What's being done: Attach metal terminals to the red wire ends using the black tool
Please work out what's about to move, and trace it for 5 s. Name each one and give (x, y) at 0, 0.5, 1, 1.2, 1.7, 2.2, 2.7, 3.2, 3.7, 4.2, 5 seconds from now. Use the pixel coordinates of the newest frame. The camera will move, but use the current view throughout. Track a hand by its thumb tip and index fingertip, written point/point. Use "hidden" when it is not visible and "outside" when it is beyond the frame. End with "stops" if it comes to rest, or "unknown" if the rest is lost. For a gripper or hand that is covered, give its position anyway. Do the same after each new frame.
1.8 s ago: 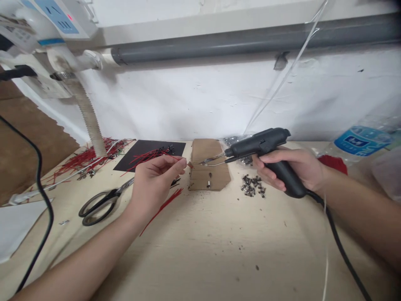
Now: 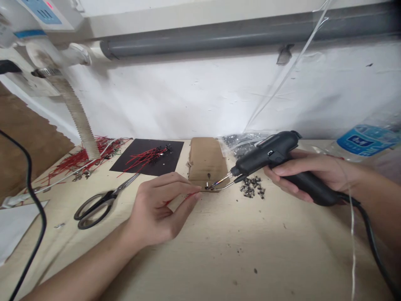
single red wire: (187, 196) (199, 206) (201, 212) stops
left hand: (198, 195)/(207, 193) (197, 204)/(214, 203) (199, 205)/(220, 207) (199, 206)/(219, 207) (200, 207)/(217, 208) (199, 206)/(218, 207) (200, 205)/(216, 204) (202, 203)/(216, 203) stops

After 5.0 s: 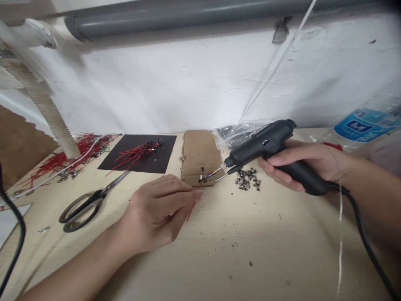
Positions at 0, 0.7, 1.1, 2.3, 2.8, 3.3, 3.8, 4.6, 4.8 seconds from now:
black soldering gun: (276, 146) (277, 145) (276, 138) (275, 136) (275, 137) stops
single red wire: (192, 207) (192, 209) (192, 208) (208, 220) (206, 220) (207, 221) (209, 217) (213, 218) (213, 218)
small metal terminal: (201, 177) (201, 177) (201, 177) (208, 168) (206, 168) (206, 170) (208, 177) stops
left hand: (194, 198)/(208, 199) (194, 200)/(210, 198) (192, 199)/(207, 199) (196, 223)/(219, 216) (192, 224)/(213, 216) (197, 224)/(220, 216) (202, 214)/(213, 209) (210, 219)/(216, 213) (209, 218)/(217, 212)
right hand: (270, 163)/(273, 171) (270, 160)/(273, 169) (265, 151)/(273, 162) (261, 149)/(272, 162) (261, 149)/(271, 163) (261, 149)/(273, 164) (259, 151)/(270, 164) stops

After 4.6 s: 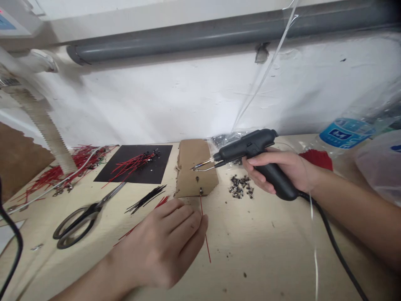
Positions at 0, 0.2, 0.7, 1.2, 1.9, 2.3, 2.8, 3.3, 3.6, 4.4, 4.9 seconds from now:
single red wire: (206, 230) (206, 230) (206, 231) (197, 213) (191, 217) (188, 219) hidden hidden hidden hidden hidden
small metal terminal: (201, 191) (201, 191) (201, 191) (202, 192) (201, 190) (201, 190) (200, 190) (200, 190) (197, 190) stops
left hand: (203, 231)/(210, 224) (202, 229)/(210, 223) (200, 230)/(209, 223) (184, 208)/(200, 195) (192, 204)/(212, 196) (191, 203)/(205, 195) (195, 195)/(202, 192) (196, 193)/(203, 191) (194, 192)/(200, 193) (186, 188)/(193, 188) (186, 191)/(196, 189)

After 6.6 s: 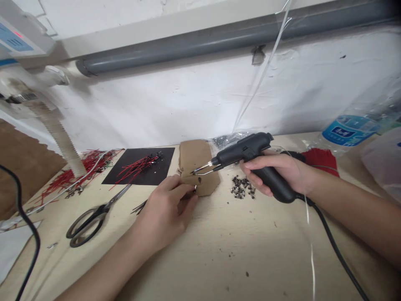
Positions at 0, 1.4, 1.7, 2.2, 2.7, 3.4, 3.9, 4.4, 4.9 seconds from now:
black soldering gun: (258, 154) (258, 153) (259, 153) (265, 150) (267, 151) (266, 154) (265, 154) (265, 153) (280, 134)
single red wire: hidden (183, 207) (182, 201) (169, 196) (167, 185) (178, 202) (179, 201) (181, 199) (188, 218)
left hand: (194, 196)/(199, 195) (191, 196)/(199, 191) (190, 194)/(198, 188) (183, 191)/(189, 188) (181, 187)/(171, 177) (184, 200)/(189, 196) (176, 197)/(193, 188) (178, 197)/(194, 190) (179, 208)/(203, 202)
right hand: (244, 166)/(254, 174) (245, 163)/(253, 172) (245, 163)/(254, 172) (253, 162)/(263, 173) (257, 164)/(265, 174) (255, 167)/(263, 177) (255, 168)/(263, 178) (255, 166)/(262, 177) (269, 142)/(269, 153)

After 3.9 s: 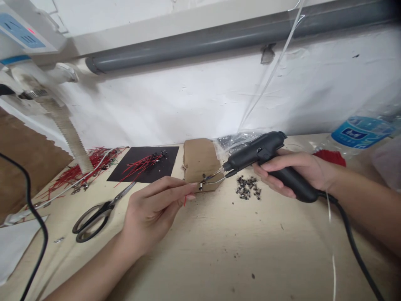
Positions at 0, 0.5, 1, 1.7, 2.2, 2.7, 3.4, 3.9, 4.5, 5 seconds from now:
black soldering gun: (273, 155) (273, 154) (290, 134) (345, 87) (375, 73) (350, 88) (314, 113) (268, 149) (261, 156) (257, 158)
single red wire: (185, 200) (188, 198) (194, 217) (203, 216) (210, 216) (210, 216) (210, 216) (210, 216) hidden hidden
red cloth: (330, 158) (330, 158) (330, 158) (330, 158) (366, 185) (346, 199) (329, 211) (317, 230) stops
left hand: (182, 195)/(200, 187) (183, 195)/(200, 189) (185, 207)/(209, 201) (223, 228)/(245, 229) (358, 194)/(319, 215) (353, 208)/(336, 207) (345, 244)/(321, 233) (272, 261)/(262, 265) unknown
right hand: (262, 168)/(270, 179) (262, 167)/(269, 178) (278, 142)/(278, 153) (341, 81)/(338, 104) (356, 78)/(351, 103) (332, 98)/(329, 119) (301, 120)/(300, 134) (259, 152)/(261, 165) (252, 164)/(254, 175) (250, 167)/(253, 179)

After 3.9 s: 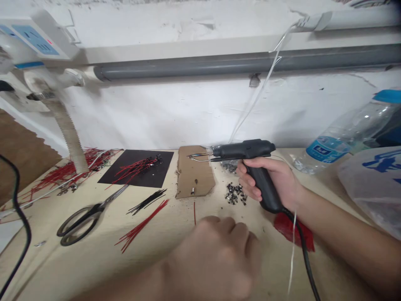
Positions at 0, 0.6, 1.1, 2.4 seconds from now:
black soldering gun: (253, 159) (247, 165) stops
single red wire: (195, 214) hidden hidden (175, 173)
right hand: (246, 161)/(247, 173) (240, 171)/(241, 181) (237, 174)/(240, 185) (240, 170)/(240, 179)

